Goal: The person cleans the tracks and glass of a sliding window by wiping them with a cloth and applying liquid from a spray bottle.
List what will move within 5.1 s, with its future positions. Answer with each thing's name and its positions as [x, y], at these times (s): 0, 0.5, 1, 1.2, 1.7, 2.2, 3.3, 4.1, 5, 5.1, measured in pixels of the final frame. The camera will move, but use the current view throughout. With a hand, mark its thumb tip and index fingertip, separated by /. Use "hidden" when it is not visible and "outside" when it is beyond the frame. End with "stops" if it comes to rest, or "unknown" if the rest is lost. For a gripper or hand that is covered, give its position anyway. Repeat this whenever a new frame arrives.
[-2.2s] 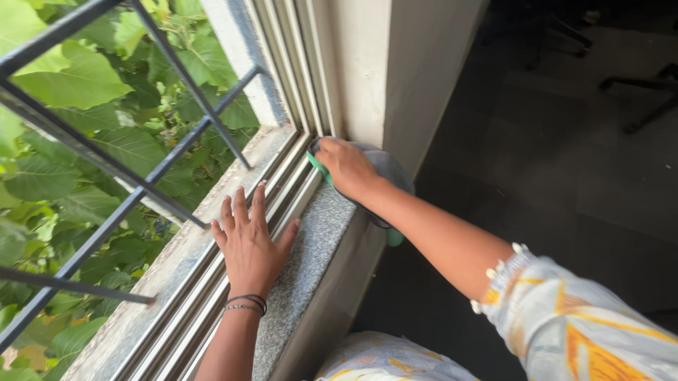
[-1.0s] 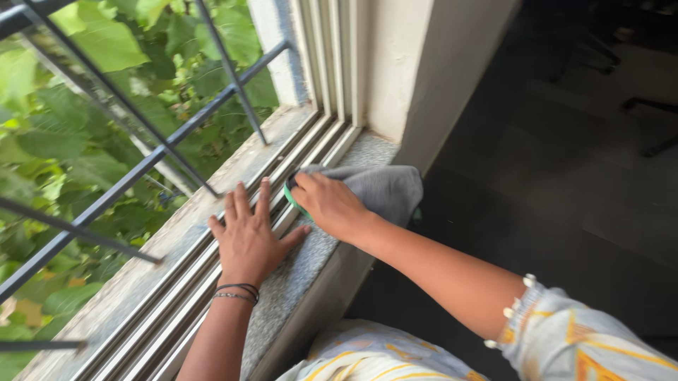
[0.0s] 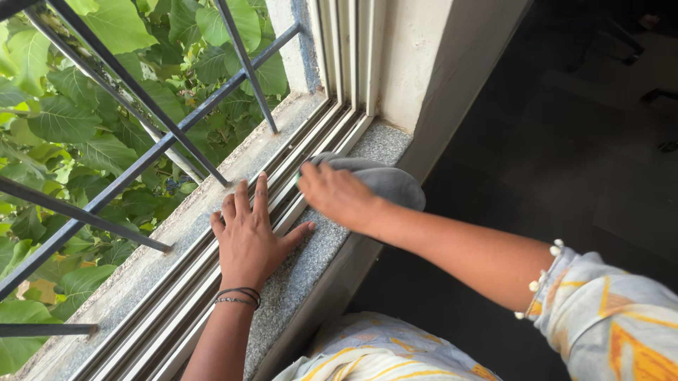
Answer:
grey and green cloth: [376, 183] [367, 203] [367, 216] [351, 236] [334, 256] [335, 252] [312, 277] [282, 314] [261, 331] [263, 326]
left hand: [313, 228]/[259, 175] [294, 250]/[234, 199] [297, 252]/[238, 200] [294, 252]/[235, 200] [286, 263]/[226, 208] [285, 265]/[222, 210] [249, 296]/[180, 241] [217, 326]/[141, 264] [187, 352]/[99, 314] [187, 352]/[99, 314]
right hand: [317, 188]/[315, 185] [299, 215]/[299, 212] [297, 213]/[295, 210] [313, 193]/[310, 190] [283, 218]/[289, 216] [298, 215]/[291, 210] [269, 251]/[253, 238] [211, 291]/[203, 287] [202, 317]/[189, 310] [210, 310]/[197, 304]

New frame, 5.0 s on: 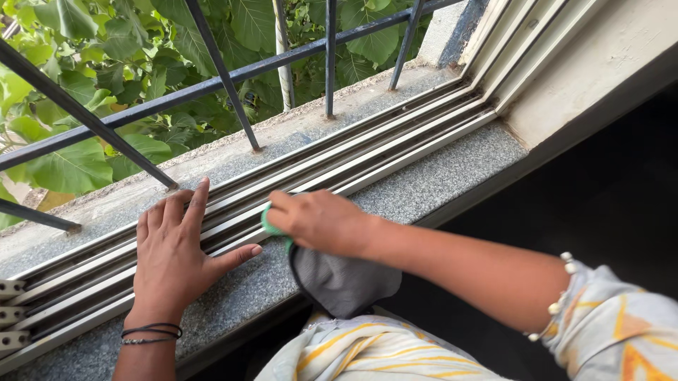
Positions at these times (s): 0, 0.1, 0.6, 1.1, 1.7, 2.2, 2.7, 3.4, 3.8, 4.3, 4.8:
grey and green cloth: [337, 270] [341, 267] [340, 266] [301, 282] [294, 288] [271, 301] [259, 305] [221, 320] [212, 324] [174, 345] [164, 351]
left hand: [261, 253]/[203, 180] [261, 253]/[203, 181] [260, 260]/[209, 182] [191, 236]/[146, 194] [173, 239]/[125, 212] [85, 264]/[77, 246] [86, 266]/[81, 249] [37, 335]/outside [37, 336]/outside [14, 355]/outside [1, 364]/outside
right hand: [290, 230]/[283, 218] [299, 227]/[291, 215] [302, 226]/[291, 214] [235, 242]/[232, 237] [246, 249]/[233, 243] [203, 263]/[194, 262] [185, 271]/[182, 270] [142, 292]/[138, 288] [129, 297]/[125, 294] [80, 328]/[77, 321] [67, 335]/[69, 326]

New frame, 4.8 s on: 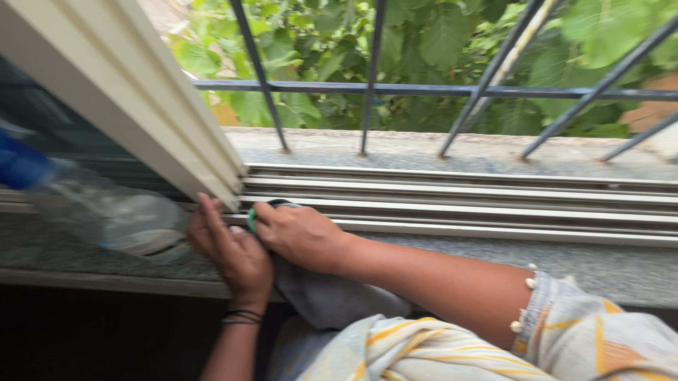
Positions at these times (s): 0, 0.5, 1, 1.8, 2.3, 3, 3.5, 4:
grey and green cloth: [320, 288] [306, 288] [302, 280] [309, 282] [371, 286] [598, 303] outside outside
left hand: [235, 232]/[200, 194] [224, 247]/[172, 200] [247, 258]/[173, 204] [259, 247]/[187, 199] [360, 234]/[315, 179] [582, 273]/[594, 198] [580, 275]/[597, 193] outside
right hand: [269, 234]/[271, 229] [243, 240]/[247, 232] [245, 223]/[244, 214] [256, 221]/[258, 213] [357, 234]/[358, 226] [637, 248]/[637, 234] outside outside

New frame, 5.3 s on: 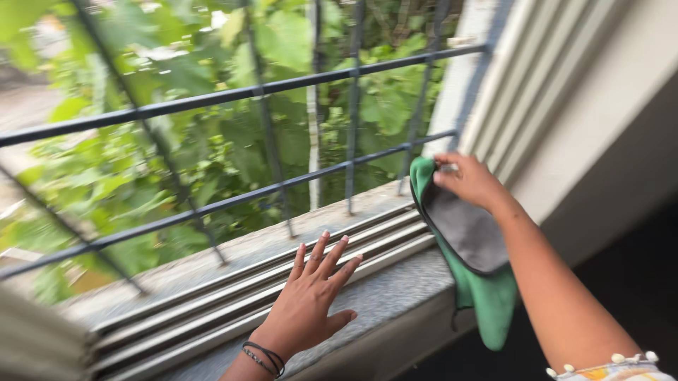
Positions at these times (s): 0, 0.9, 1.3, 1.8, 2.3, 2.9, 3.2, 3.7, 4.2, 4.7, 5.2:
grey and green cloth: [469, 243] [450, 268] stops
left hand: [355, 318]/[363, 254] outside outside outside outside unknown
right hand: [435, 178]/[433, 159] outside outside outside outside unknown

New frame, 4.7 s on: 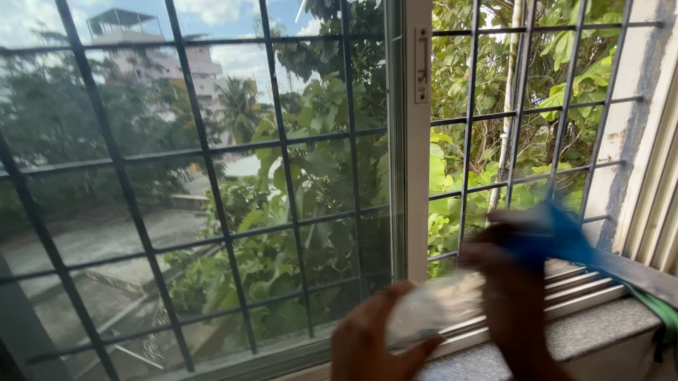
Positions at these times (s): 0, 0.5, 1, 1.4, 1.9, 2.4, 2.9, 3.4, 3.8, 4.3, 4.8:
clear spray bottle with blue trigger: [466, 291] [452, 271] [435, 111] [413, 76] [413, 55] [421, 84] [426, 108] [435, 175] [436, 245] [420, 298] [391, 55]
left hand: [433, 325]/[408, 302] [469, 314]/[449, 294] [454, 139]/[405, 122] [424, 79]/[394, 91] [428, 69]/[389, 63] [433, 82]/[409, 89] [438, 106]/[417, 122] [448, 175]/[415, 180] [447, 252]/[430, 250] [436, 258]/[420, 252] [408, 24]/[377, 31]
right hand: [452, 261]/[445, 251] [442, 211]/[438, 204] outside/[436, 7] outside outside outside [401, 18]/[414, 29] [411, 90]/[417, 98] [417, 161]/[424, 167] [409, 264]/[411, 268] outside

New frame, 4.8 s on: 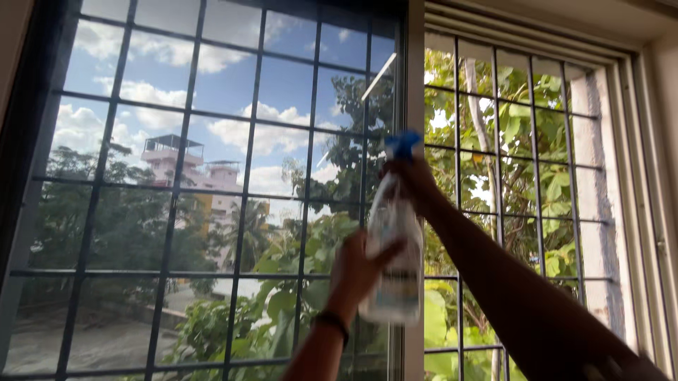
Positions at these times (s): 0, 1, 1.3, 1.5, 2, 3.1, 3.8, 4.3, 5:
clear spray bottle with blue trigger: [394, 238] [122, 199] [64, 256] [53, 331] outside outside outside outside outside
left hand: [408, 231]/[385, 222] [122, 210]/[96, 222] [64, 266]/[51, 279] [44, 341]/[36, 343] outside outside outside outside outside
right hand: [390, 163]/[389, 168] [71, 86]/[88, 99] outside/[12, 153] outside outside outside outside outside outside

